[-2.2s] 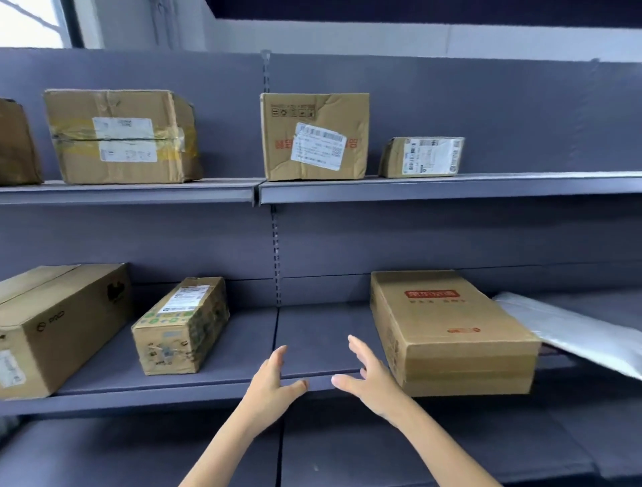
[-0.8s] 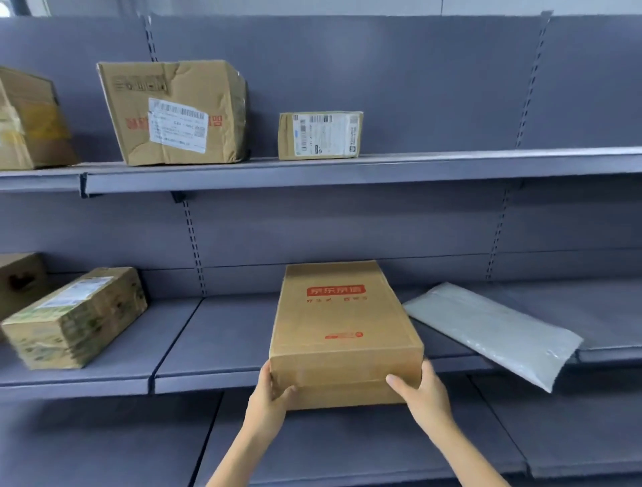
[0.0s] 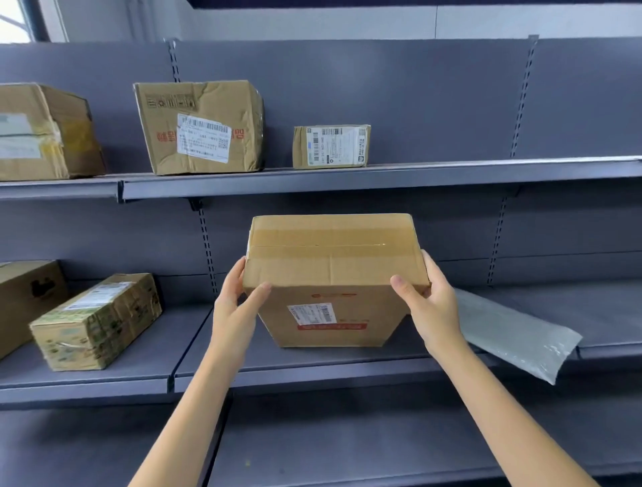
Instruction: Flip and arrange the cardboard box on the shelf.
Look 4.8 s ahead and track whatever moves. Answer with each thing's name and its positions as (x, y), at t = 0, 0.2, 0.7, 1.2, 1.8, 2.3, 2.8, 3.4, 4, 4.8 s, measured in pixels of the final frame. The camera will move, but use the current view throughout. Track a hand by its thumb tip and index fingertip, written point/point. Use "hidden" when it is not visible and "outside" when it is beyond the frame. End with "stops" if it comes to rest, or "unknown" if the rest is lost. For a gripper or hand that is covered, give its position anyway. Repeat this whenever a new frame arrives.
brown cardboard box with red logo: (333, 281) (324, 291) (321, 302) (318, 299) (297, 293) (307, 299) (301, 320) (273, 309) (279, 320) (275, 324)
left hand: (267, 281)/(256, 251) (255, 268)/(239, 232) (275, 292)/(251, 269) (288, 260)/(279, 219) (236, 259)/(220, 220) (259, 247)/(246, 213) (236, 268)/(221, 231) (193, 348)/(146, 298) (217, 373)/(176, 316) (235, 341)/(179, 309)
right hand: (389, 273)/(412, 245) (382, 253)/(403, 227) (358, 311)/(372, 296) (354, 355)/(366, 345) (351, 353)/(355, 345) (362, 377)/(357, 371) (373, 364)/(375, 356) (340, 303)/(354, 268) (330, 300)/(351, 264) (310, 344)/(336, 294)

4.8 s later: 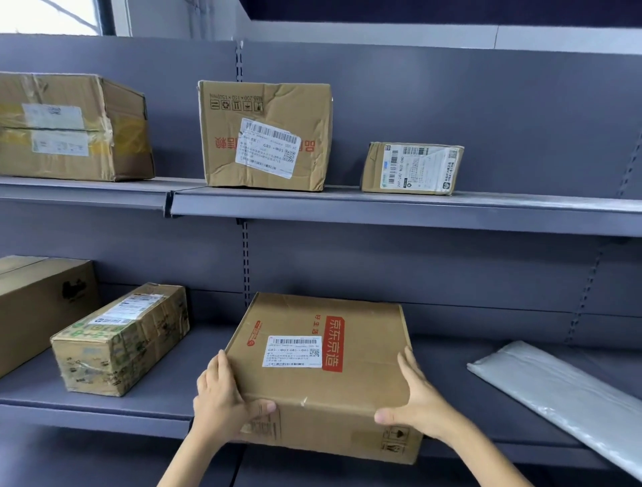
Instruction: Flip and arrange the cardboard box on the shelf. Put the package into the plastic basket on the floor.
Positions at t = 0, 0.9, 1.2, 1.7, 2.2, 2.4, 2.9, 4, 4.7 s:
brown cardboard box with red logo: (321, 374) (298, 348) stops
white bubble mailer package: (570, 402) (570, 402) (570, 402) (570, 402) (570, 402) (570, 402) (577, 400) (511, 407) (505, 462)
left hand: (277, 394)/(214, 343) (261, 350)/(214, 318) (258, 380)/(230, 380) (355, 428)/(341, 383) (497, 421)/(468, 378) (524, 428)/(495, 384) (491, 395)/(470, 356) (499, 387)/(460, 369) (473, 462)/(430, 429)
right hand: (370, 414)/(400, 346) (335, 370)/(371, 317) (357, 408)/(412, 357) (475, 446)/(498, 401) (616, 456)/(623, 408) (625, 464)/(631, 411) (641, 442)/(610, 417) outside/(626, 397) (617, 457)/(608, 449)

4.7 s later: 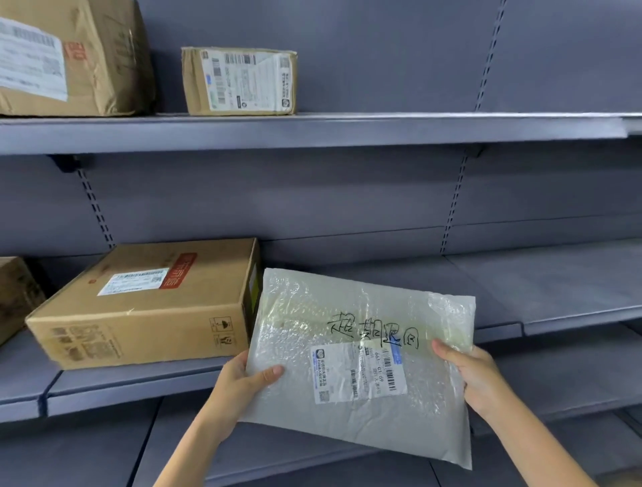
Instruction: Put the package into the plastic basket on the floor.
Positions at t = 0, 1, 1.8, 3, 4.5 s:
white bubble mailer package: (361, 363) outside outside outside outside
left hand: (290, 378)/(281, 354) outside outside outside outside
right hand: (428, 343)/(426, 338) outside outside outside outside

